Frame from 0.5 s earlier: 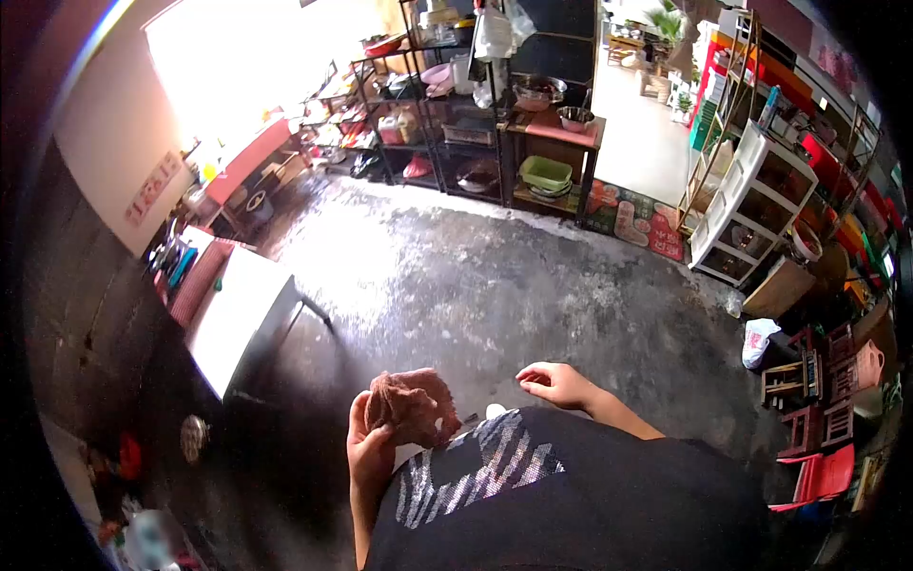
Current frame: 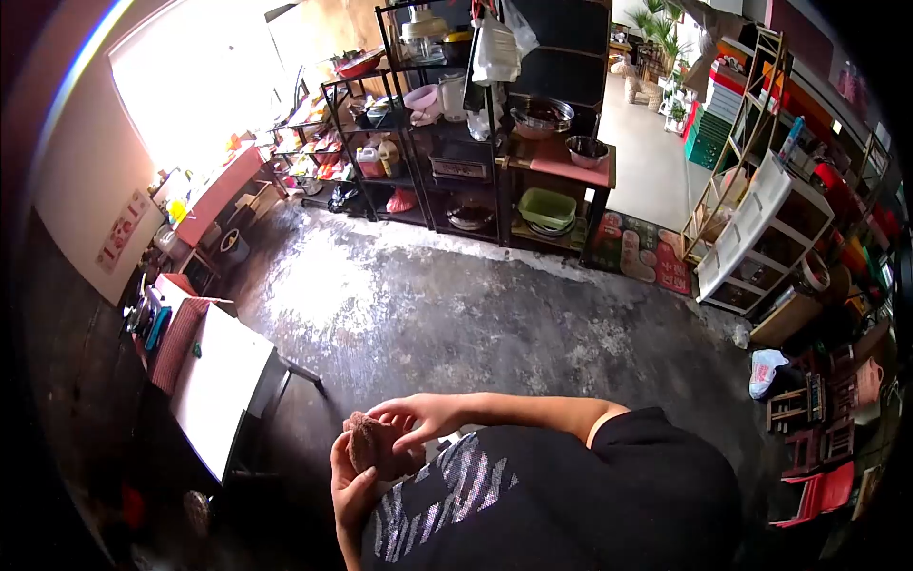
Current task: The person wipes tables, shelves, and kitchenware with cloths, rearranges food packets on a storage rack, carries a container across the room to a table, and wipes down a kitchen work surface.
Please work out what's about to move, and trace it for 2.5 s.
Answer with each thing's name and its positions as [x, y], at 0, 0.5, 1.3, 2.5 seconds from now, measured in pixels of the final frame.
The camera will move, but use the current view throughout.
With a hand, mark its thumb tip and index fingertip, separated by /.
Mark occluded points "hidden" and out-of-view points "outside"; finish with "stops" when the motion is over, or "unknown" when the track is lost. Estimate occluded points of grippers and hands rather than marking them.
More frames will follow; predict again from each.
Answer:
brownish-pink cloth: [379, 444] [416, 250] [576, 175] [613, 173]
left hand: [376, 471]/[352, 427] [395, 256]/[402, 238] [499, 165]/[504, 165] [556, 182]/[557, 175]
right hand: [400, 450]/[368, 417] [431, 247]/[423, 240] [592, 172]/[583, 169] [613, 177]/[613, 177]

